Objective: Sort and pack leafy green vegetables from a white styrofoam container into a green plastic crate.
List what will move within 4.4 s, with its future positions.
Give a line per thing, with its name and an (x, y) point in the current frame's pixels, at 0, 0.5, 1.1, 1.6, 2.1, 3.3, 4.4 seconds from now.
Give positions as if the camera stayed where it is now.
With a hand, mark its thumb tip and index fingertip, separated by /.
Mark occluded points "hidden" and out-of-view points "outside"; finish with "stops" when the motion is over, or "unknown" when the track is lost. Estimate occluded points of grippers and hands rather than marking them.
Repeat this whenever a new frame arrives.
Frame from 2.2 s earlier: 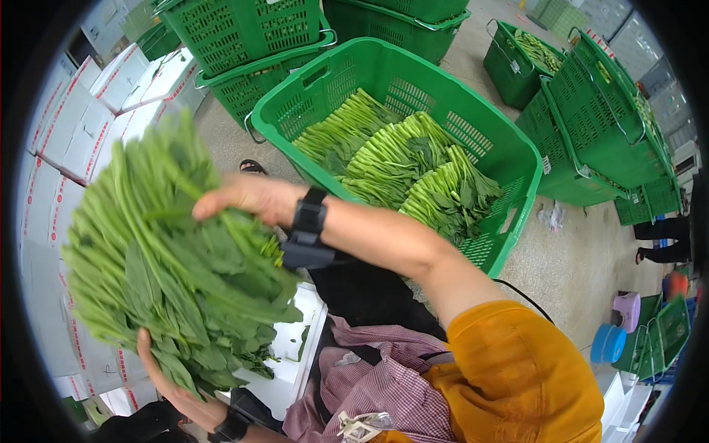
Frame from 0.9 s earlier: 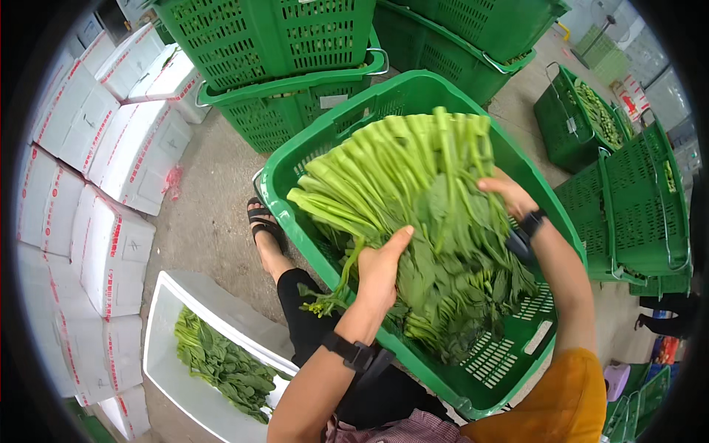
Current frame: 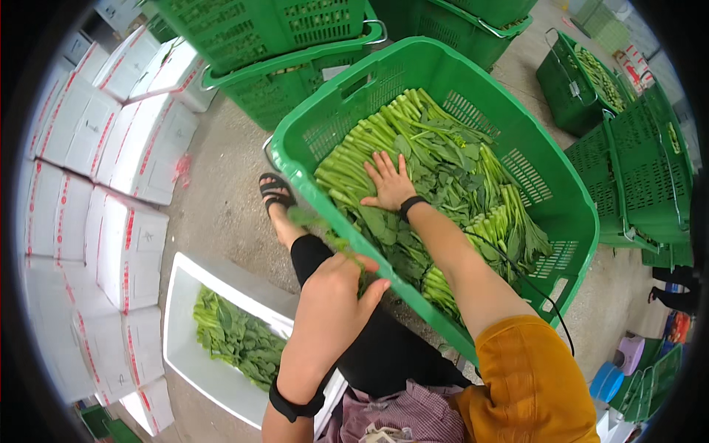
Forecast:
loose leafy stalk: (327, 235) (451, 289) (269, 365) (292, 344) (285, 325) hidden hidden
left hand: (381, 282)/(371, 266) (452, 355)/(431, 335) (303, 355)/(282, 338) (238, 355)/(238, 357) (222, 340)/(208, 346) (224, 348)/(213, 347) (219, 340)/(215, 342)
right hand: (362, 201)/(368, 161) (444, 332)/(398, 288) (302, 358)/(271, 335) (274, 333)/(273, 320) (289, 319)/(290, 311) (227, 273)/(231, 269) (260, 320)/(255, 309)

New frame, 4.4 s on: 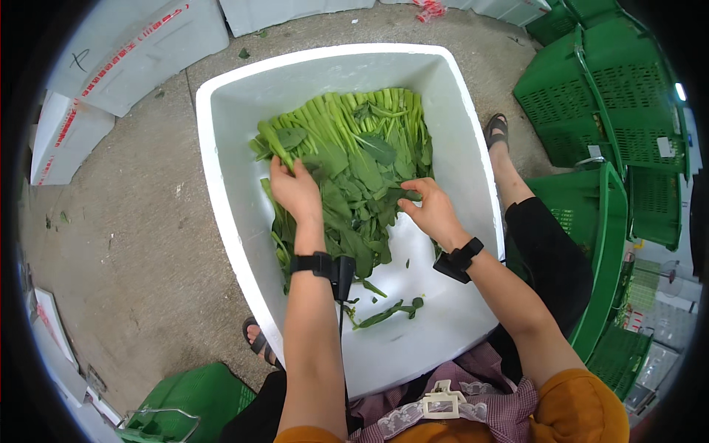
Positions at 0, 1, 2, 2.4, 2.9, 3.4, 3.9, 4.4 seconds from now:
large bunch of leafy greens: (346, 161) (348, 162) (354, 165) (352, 163) (350, 170) (417, 200) (664, 281) (618, 297)
left hand: (294, 161)/(279, 156) (322, 171)/(288, 176) (290, 167)/(303, 168) (287, 175)/(300, 172) (309, 178)/(312, 177) (337, 246)/(339, 225) (659, 302)/(649, 272) (620, 332)/(619, 317)
right hand: (402, 205)/(406, 189) (423, 160)/(416, 166) (425, 168)/(413, 166) (456, 145)/(428, 145) (402, 163)/(394, 162) (479, 208)/(464, 203) (666, 285)/(658, 269) (623, 331)/(619, 324)

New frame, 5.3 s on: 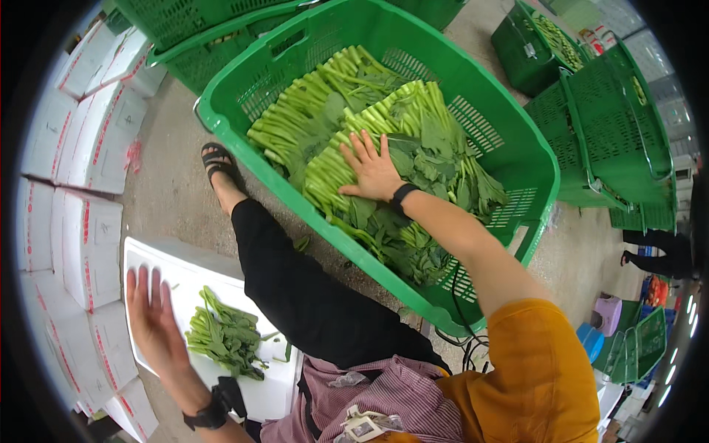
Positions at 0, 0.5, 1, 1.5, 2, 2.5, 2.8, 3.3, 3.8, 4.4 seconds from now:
small bunch of leafy greens: (225, 336) (225, 336) (225, 336) (225, 336) (223, 334) (228, 329) (230, 328) (223, 338) (137, 366) (231, 354)
single stalk with leaves: (301, 244) (301, 244) (301, 244) (311, 237) (232, 197) (213, 317) (227, 294) hidden hidden hidden
left hand: (134, 291)/(133, 270) (154, 410)/(150, 394) (168, 419)/(167, 402) (216, 371)/(209, 362) (227, 344)/(221, 349) (209, 345)/(206, 351) (208, 339)/(209, 350) (201, 336)/(204, 330) (143, 391)/(128, 382) (211, 360)/(208, 341)
right hand: (342, 188)/(345, 142) (355, 176)/(349, 133) (244, 245)/(240, 224) (322, 238)/(314, 225) (238, 202)/(240, 186) (174, 321)/(177, 311) (206, 297)/(219, 279) (195, 334)/(200, 322) (167, 378)/(132, 370) (201, 343)/(197, 329)

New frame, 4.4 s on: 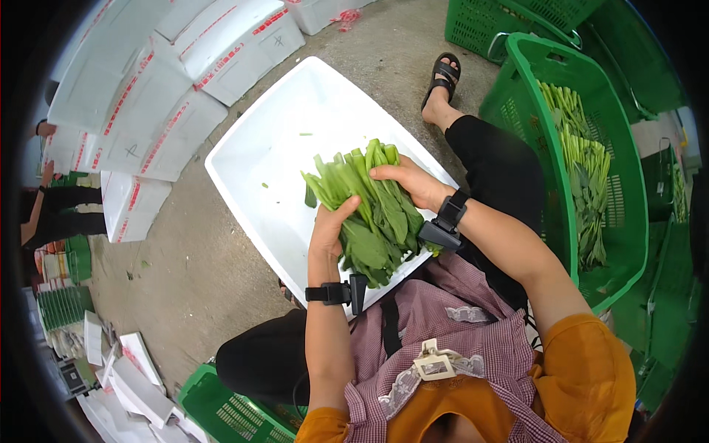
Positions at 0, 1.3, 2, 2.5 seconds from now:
small bunch of leafy greens: (368, 210) (368, 213) (364, 179) (611, 130)
left hand: (356, 196)/(352, 183) (318, 210)/(342, 184) (297, 177)/(315, 150) (224, 176)/(237, 151)
right hand: (372, 171)/(364, 162) (347, 163)/(366, 132) (359, 178)/(336, 156) (649, 126)/(626, 96)

